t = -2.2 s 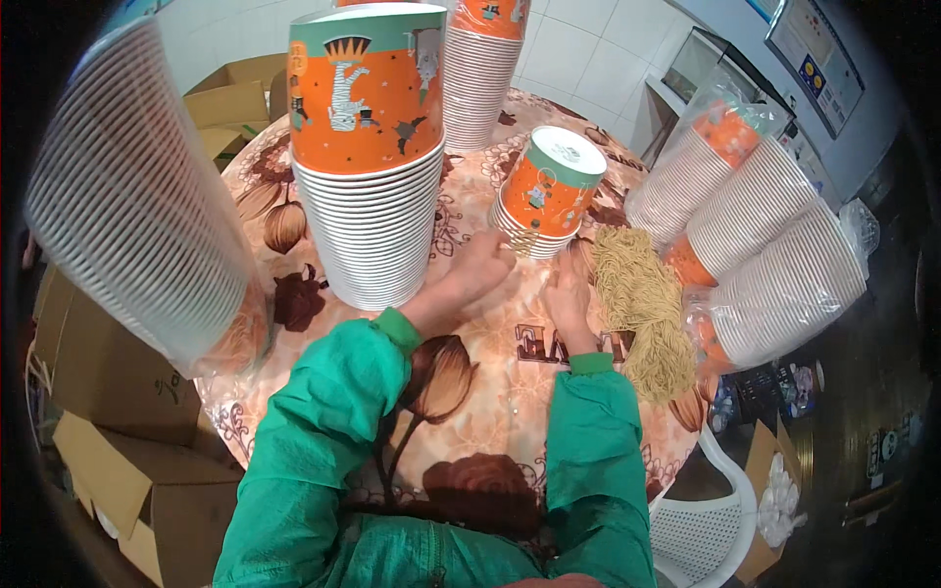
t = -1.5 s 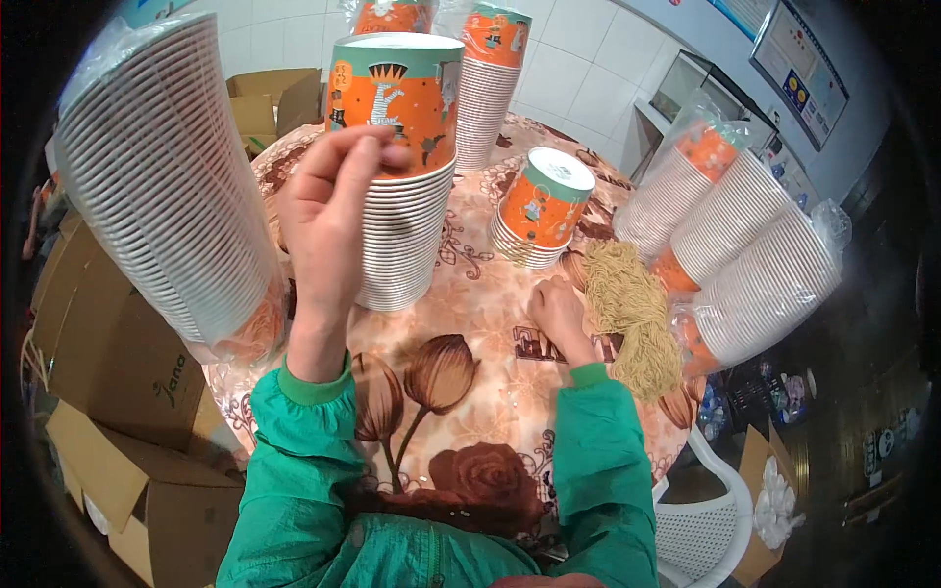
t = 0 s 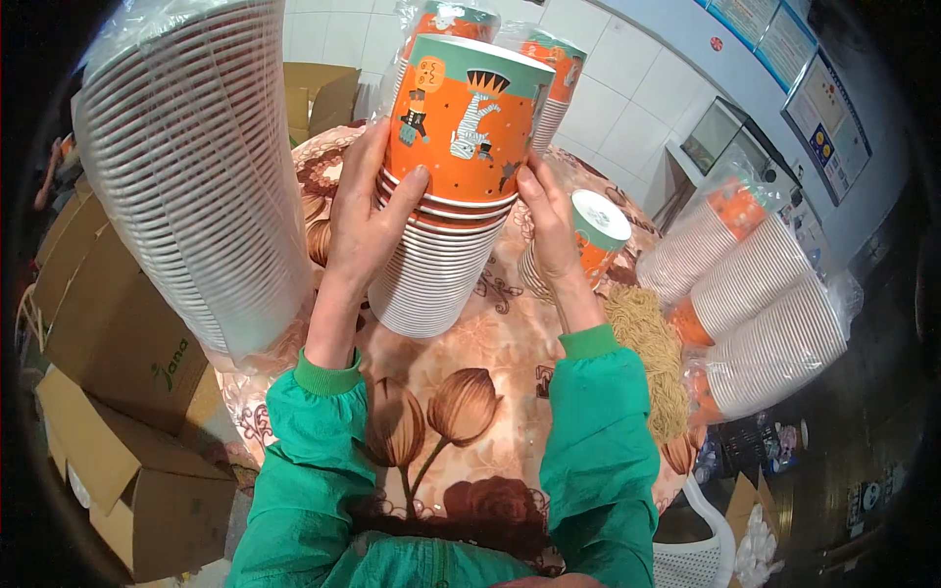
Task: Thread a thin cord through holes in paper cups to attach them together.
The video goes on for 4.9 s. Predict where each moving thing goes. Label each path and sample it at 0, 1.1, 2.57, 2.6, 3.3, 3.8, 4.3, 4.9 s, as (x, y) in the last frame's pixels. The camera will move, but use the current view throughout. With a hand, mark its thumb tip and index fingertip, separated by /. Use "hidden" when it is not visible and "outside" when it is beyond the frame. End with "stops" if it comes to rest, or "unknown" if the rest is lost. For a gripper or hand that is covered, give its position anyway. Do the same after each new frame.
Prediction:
orange Halloween paper cup: (465, 123) (478, 77) (469, 62) (471, 62) (477, 66) (479, 62) (614, 115) (616, 277)
left hand: (422, 172)/(389, 124) (429, 174)/(404, 110) (450, 185)/(422, 130) (450, 185)/(422, 129) (451, 180)/(426, 108) (466, 190)/(449, 101) (527, 245)/(530, 148) (565, 290)/(561, 277)
right hand: (526, 168)/(518, 141) (553, 114)/(542, 90) (538, 133)/(529, 101) (542, 130)/(531, 102) (570, 90)/(537, 75) (591, 61)/(549, 45) (682, 193)/(664, 142) (620, 350)/(637, 326)

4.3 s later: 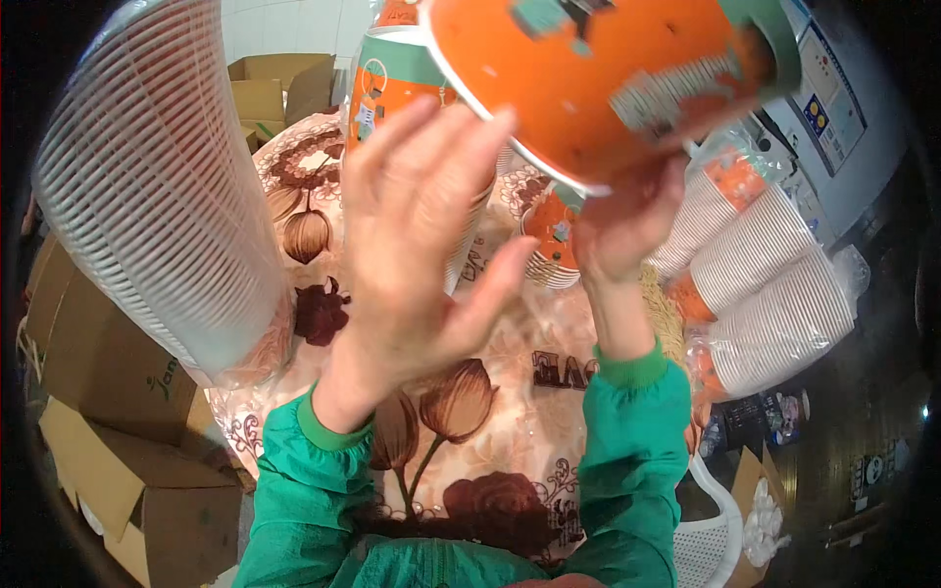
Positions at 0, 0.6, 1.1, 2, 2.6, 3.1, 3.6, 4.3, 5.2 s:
orange Halloween paper cup: (603, 76) (612, 257) (579, 305) (558, 323) (555, 325) (557, 327) (551, 323) (555, 322) (554, 331)
left hand: (508, 232)/(502, 117) (557, 275)/(552, 261) (525, 265)/(533, 267) (533, 374)/(547, 361) (532, 347)/(543, 320) (520, 338)/(524, 322) (523, 331)/(529, 310) (523, 345)/(531, 324) (544, 388)/(558, 365)
right hand: (685, 165)/(661, 108) (620, 335)/(636, 307) (563, 360)/(616, 334) (592, 358)/(623, 334) (542, 371)/(585, 332) (550, 370)/(583, 332) (548, 369)/(577, 337) (548, 369)/(577, 340) (578, 375)/(595, 355)

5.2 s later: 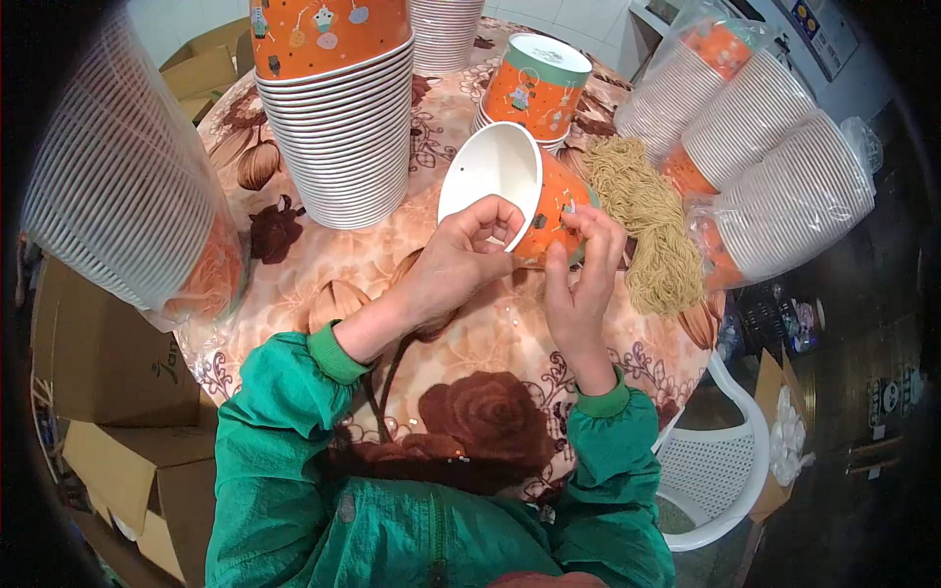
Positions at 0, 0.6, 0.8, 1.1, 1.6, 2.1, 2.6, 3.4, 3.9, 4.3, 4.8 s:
orange Halloween paper cup: (518, 194) (507, 181) (498, 179) (498, 176) (517, 187) (497, 188) (496, 186) (492, 198) (519, 197) (534, 206) (502, 194)
left hand: (516, 262)/(527, 231) (487, 210)/(486, 180) (493, 193)/(496, 170) (500, 221)/(505, 193) (487, 208)/(495, 187) (474, 178)/(475, 167) (487, 187)/(485, 166) (496, 195)/(491, 176) (510, 237)/(514, 219) (480, 217)/(490, 192) (494, 233)/(509, 207)
right hand: (556, 245)/(572, 218) (554, 229)/(591, 198) (542, 234)/(565, 205) (563, 226)/(580, 206) (580, 222)/(586, 210) (566, 274)/(574, 249) (491, 550)/(653, 520) (474, 286)/(534, 195) (508, 256)/(595, 189) (530, 250)/(601, 194) (525, 255)/(581, 197)

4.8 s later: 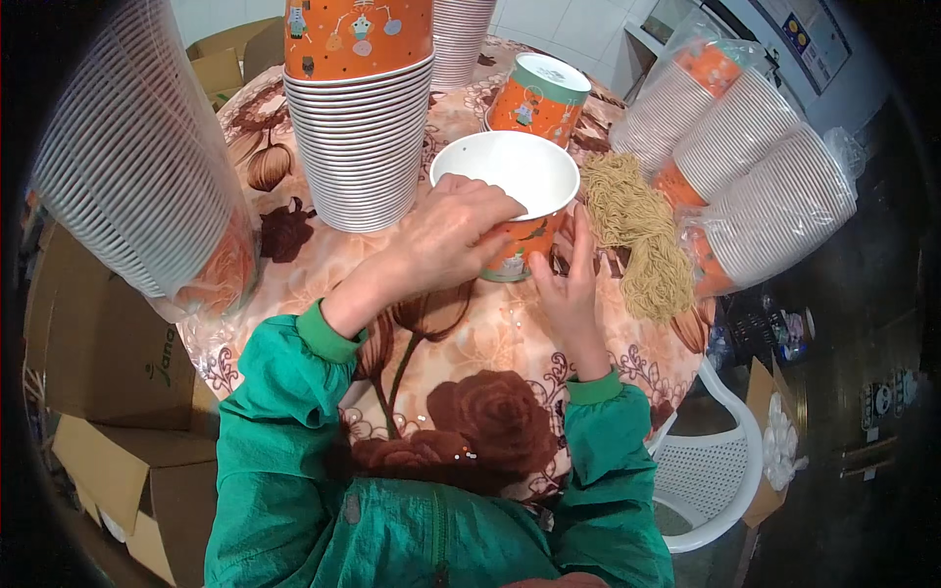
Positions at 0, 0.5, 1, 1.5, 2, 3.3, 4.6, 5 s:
orange Halloween paper cup: (509, 201) (518, 209) (534, 221) (494, 196) (516, 220) (526, 217) stops
left hand: (501, 237)/(515, 213) (531, 262)/(545, 236) (480, 232)/(494, 196) (503, 224)/(503, 211) (514, 260)/(526, 246) (485, 227)/(503, 212) (493, 221)/(505, 197) (488, 212)/(499, 205)
right hand: (527, 260)/(579, 207) (495, 272)/(594, 214) (521, 272)/(589, 209) (543, 252)/(600, 208) (540, 265)/(564, 234) (562, 262)/(570, 248) (594, 244)/(603, 226) (604, 240)/(603, 227)

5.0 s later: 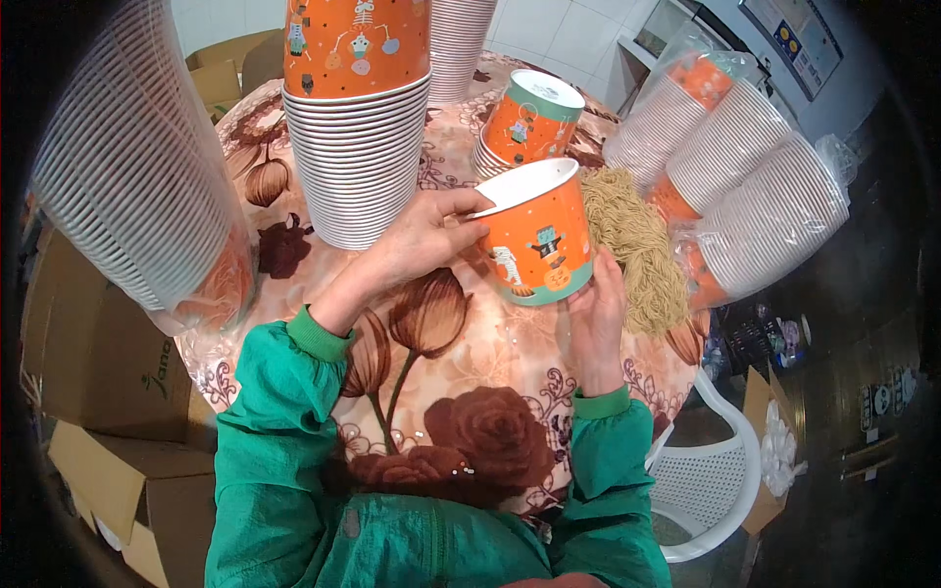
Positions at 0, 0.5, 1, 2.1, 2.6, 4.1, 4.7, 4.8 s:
orange Halloween paper cup: (531, 232) (519, 216) (523, 224) (521, 222) (529, 226) (518, 233) (513, 221) (514, 217)
left hand: (488, 230)/(498, 222) (502, 220)/(511, 202) (478, 228)/(496, 207) (487, 223)/(497, 206) (474, 220)/(484, 205) (461, 230)/(491, 216) (484, 226)/(506, 206) (482, 211)/(496, 192)
right hand: (602, 257)/(601, 243) (549, 275)/(596, 235) (573, 268)/(584, 239) (578, 263)/(575, 237) (587, 263)/(572, 243) (568, 277)/(565, 254) (558, 269)/(600, 232) (555, 268)/(595, 238)

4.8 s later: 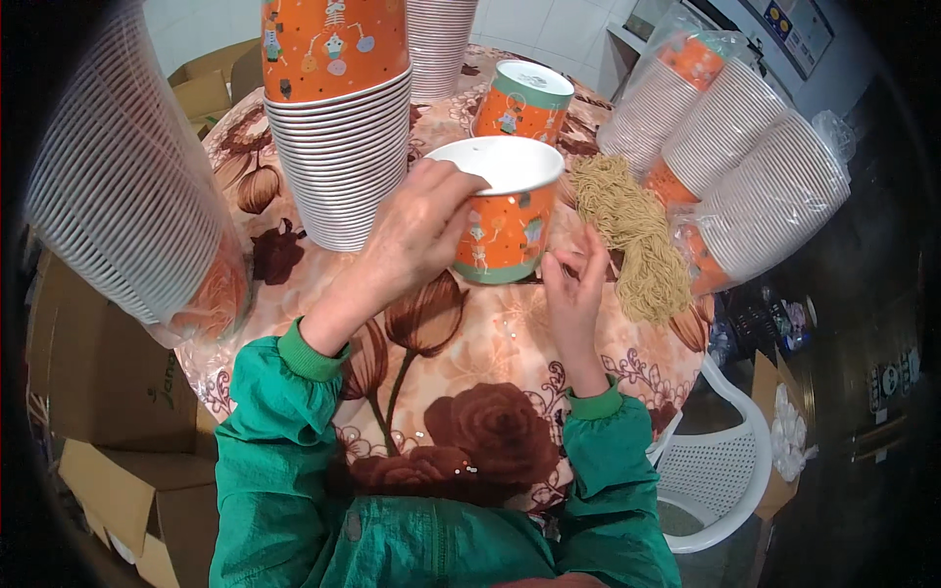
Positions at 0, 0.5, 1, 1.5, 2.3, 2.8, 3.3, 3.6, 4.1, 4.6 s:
thin tan cord: hidden hidden hidden hidden hidden hidden (547, 291) (524, 314) (514, 237) (494, 225)
left hand: (465, 205)/(478, 184) (470, 220)/(472, 212) (465, 207)/(463, 209) (464, 211)/(466, 214) (474, 203)/(471, 176) (472, 187)/(471, 168) (523, 313)/(539, 283) (526, 332)/(541, 296) (465, 239)/(455, 245) (435, 202)/(420, 201)
right hand: (546, 258)/(586, 225) (546, 255)/(549, 257) (535, 261)/(538, 259) (597, 260)/(595, 249) (600, 252)/(600, 251) (588, 264)/(591, 264) (550, 299)/(551, 295) (527, 322)/(524, 309) (563, 245)/(564, 243) (558, 245)/(559, 245)

